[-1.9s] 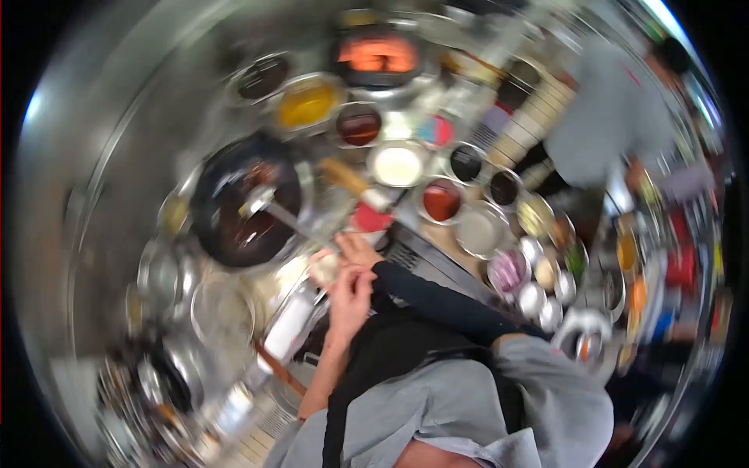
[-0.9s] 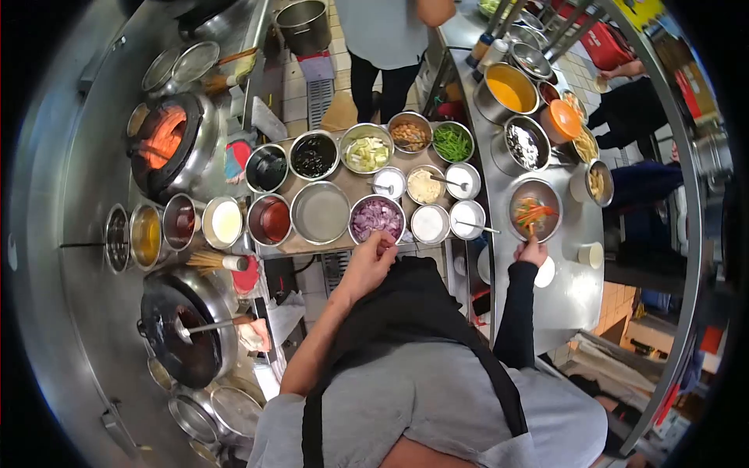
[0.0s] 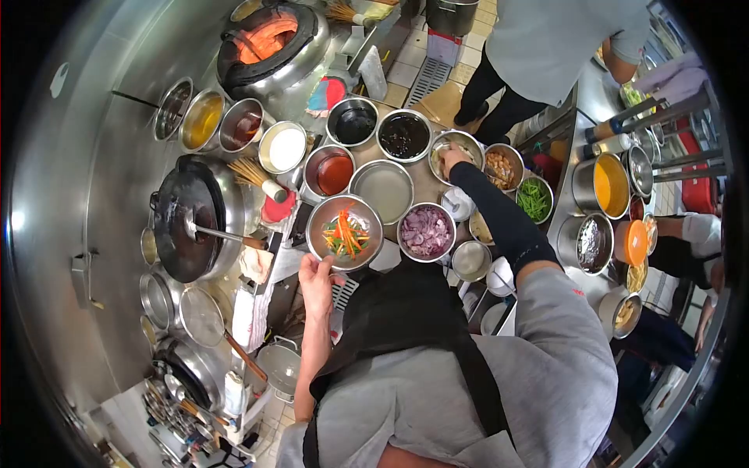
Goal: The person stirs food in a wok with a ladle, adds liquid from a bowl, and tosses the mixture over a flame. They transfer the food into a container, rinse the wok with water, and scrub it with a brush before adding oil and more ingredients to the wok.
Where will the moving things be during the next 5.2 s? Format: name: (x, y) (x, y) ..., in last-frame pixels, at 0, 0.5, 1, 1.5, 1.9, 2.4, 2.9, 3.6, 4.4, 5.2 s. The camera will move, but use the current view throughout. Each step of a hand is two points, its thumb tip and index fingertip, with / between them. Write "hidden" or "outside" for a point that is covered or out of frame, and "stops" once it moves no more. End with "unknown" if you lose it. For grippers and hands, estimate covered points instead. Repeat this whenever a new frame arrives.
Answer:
shallow steel bowl: (344, 232) (399, 182) (377, 191) (402, 184) (414, 187) (412, 186) (418, 171) (421, 158) (163, 275) (165, 256)
small metal spoon: hidden hidden hidden (493, 156) (500, 173) (502, 172) (500, 177) (503, 176) hidden hidden
left hand: (329, 256)/(327, 257) (382, 200)/(376, 204) (359, 210)/(355, 212) (382, 200)/(375, 203) (392, 201)/(385, 202) (390, 200)/(383, 202) (399, 185)/(393, 188) (393, 175)/(390, 179) (168, 283)/(169, 286) (169, 276)/(171, 279)
right hand: (446, 165)/(443, 159) (452, 160)/(448, 153) (446, 169)/(443, 165) (488, 156)/(487, 154) (515, 183)/(518, 184) (507, 178)/(508, 178) (506, 190)/(503, 192) (510, 188)/(514, 186) (230, 255)/(232, 244) (237, 277)/(235, 258)

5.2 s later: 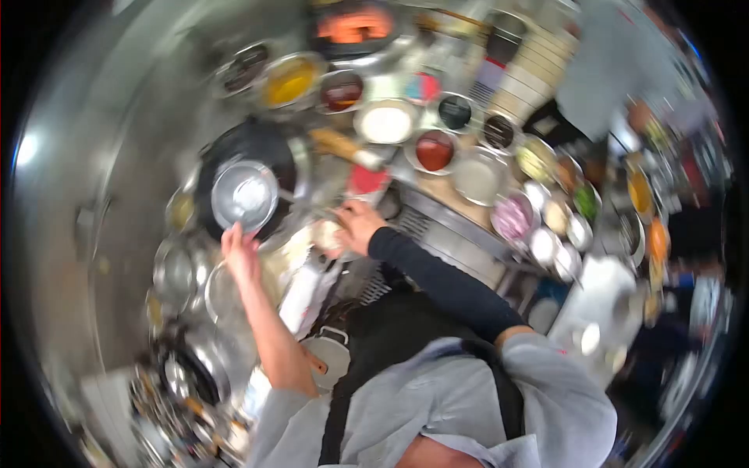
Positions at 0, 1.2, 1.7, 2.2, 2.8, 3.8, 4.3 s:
long steel ladle: (295, 199) (295, 190) (295, 190) (291, 190) (191, 200) (173, 255) (175, 254)
shallow steel bowl: (245, 195) (617, 291) stops
left hand: (237, 224)/(239, 229) (589, 274)/(582, 285) (390, 259)/(413, 259) (293, 297)/(287, 306) stops
right hand: (340, 233)/(339, 213) (587, 328)/(594, 317) (429, 264)/(425, 251) (341, 213)/(333, 195) (201, 212)/(202, 206) (192, 270)/(197, 267) (190, 261)/(191, 263)

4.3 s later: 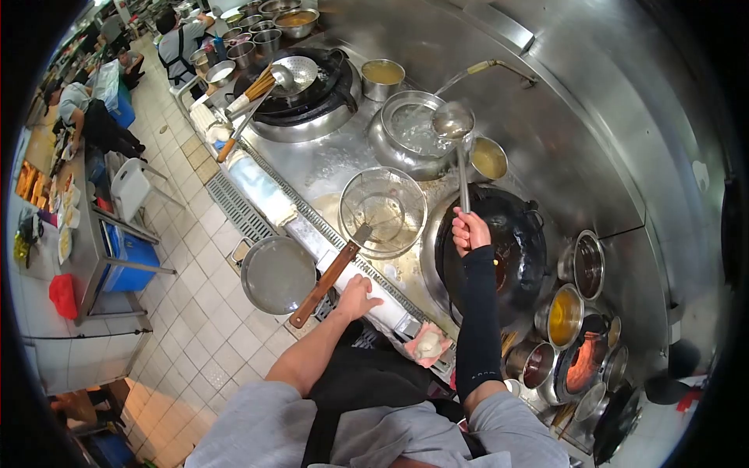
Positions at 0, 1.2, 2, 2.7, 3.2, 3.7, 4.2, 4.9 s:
long steel ladle: (460, 161) (455, 189) (490, 413) (477, 428) (483, 435) (488, 441) (490, 443) (493, 304)
wadded white cloth: (429, 344) (429, 344) (429, 344) (429, 344) (429, 344) (429, 344) (433, 344) (370, 343)
left hand: (380, 302)/(368, 293) (382, 304)/(370, 294) (466, 387)/(467, 378) (490, 405)/(499, 391) (490, 405)/(499, 392) (477, 389)/(482, 376) (436, 365)/(433, 338) (387, 352)/(382, 346)
right hand: (462, 212)/(458, 208) (438, 275)/(441, 271) (435, 449)/(448, 446) (430, 460)/(443, 457) outside/(451, 462) outside/(455, 466) outside/(453, 465) (467, 360)/(474, 352)

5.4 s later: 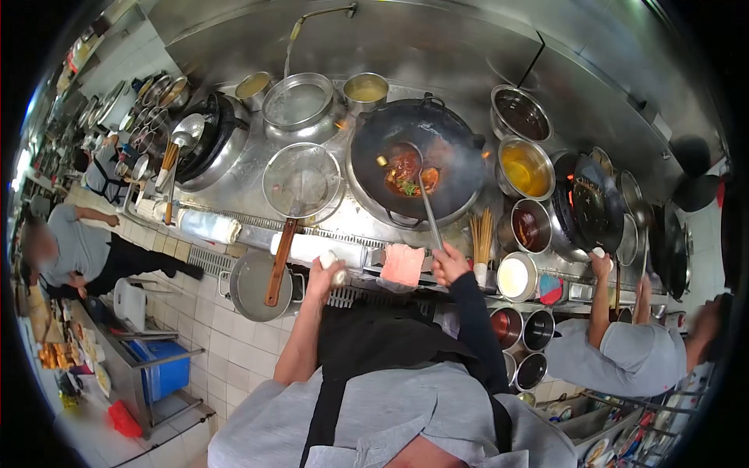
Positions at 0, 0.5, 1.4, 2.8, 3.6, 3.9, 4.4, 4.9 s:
long steel ladle: (424, 197) (422, 201) (424, 196) (462, 194) (531, 201) (537, 183) (451, 201) (431, 196)
wadded white cloth: (334, 268) (325, 254) (368, 257) (327, 248) stops
left hand: (342, 261)/(334, 257) (327, 244)/(327, 244) (384, 256)/(376, 248) (339, 238)/(340, 240) (327, 234)/(334, 241) stops
right hand: (437, 252)/(435, 247) (434, 260)/(436, 248) (429, 249)/(432, 239) (457, 262)/(456, 257) (522, 234)/(521, 235) (513, 250)/(527, 236) (458, 257)/(459, 253) (440, 240)/(435, 239)

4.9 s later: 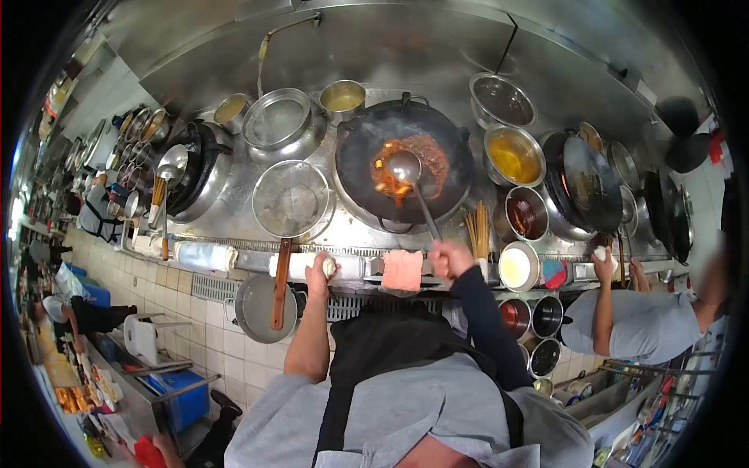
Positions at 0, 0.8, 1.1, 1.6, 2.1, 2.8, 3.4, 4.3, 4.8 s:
long steel ladle: (420, 200) (413, 195) (423, 198) (414, 186) (413, 192) (437, 194) (418, 185) (418, 210) (470, 154)
wadded white cloth: (325, 267) (346, 283) (348, 284) (343, 281) (376, 283) (378, 269) (392, 269) (385, 273) (382, 276)
left hand: (323, 253)/(330, 257) (356, 290)/(335, 272) (356, 291)/(336, 273) (353, 290)/(333, 270) (390, 288)/(384, 266) (397, 280)/(390, 252) (408, 278)/(402, 251) (404, 279)/(396, 255) (397, 270)/(395, 266)
right hand: (435, 243)/(430, 243) (432, 242)/(436, 227) (438, 254)/(443, 233) (425, 238)/(430, 221) (423, 252)/(429, 233) (442, 251)/(448, 231) (430, 241)/(433, 225) (447, 247)/(437, 244) (489, 240)/(494, 218)

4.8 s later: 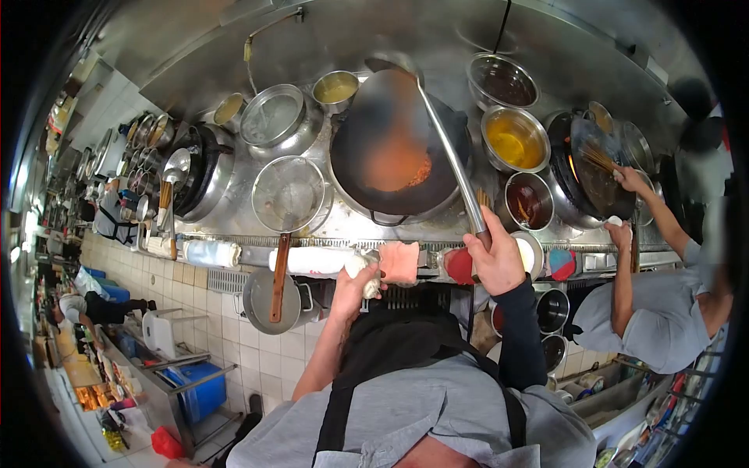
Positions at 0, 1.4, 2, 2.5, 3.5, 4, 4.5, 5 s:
long steel ladle: (445, 143) (425, 215) (462, 277) (459, 280) (463, 284) (465, 294) (471, 293) (443, 297)
black two-handled wok: (398, 156) (386, 159) (365, 182) (378, 176) (399, 147) (410, 139) (421, 132) (412, 143)
wadded white cloth: (363, 273) (360, 225) (312, 242) (309, 234) (314, 189) (325, 190) (318, 215) (299, 204)
left hand: (377, 267)/(377, 262) (370, 222)/(369, 222) (321, 244)/(319, 239) (321, 240)/(321, 235) (326, 200)/(326, 189) (337, 203)/(335, 182) (340, 232)/(323, 196) (315, 219)/(303, 189)
right hand: (468, 237)/(475, 212) (419, 294)/(423, 281) (448, 348)/(449, 341) (450, 334)/(448, 328) (462, 332)/(454, 327) (466, 334)/(457, 331) (471, 337)/(461, 334) (443, 341)/(432, 334)

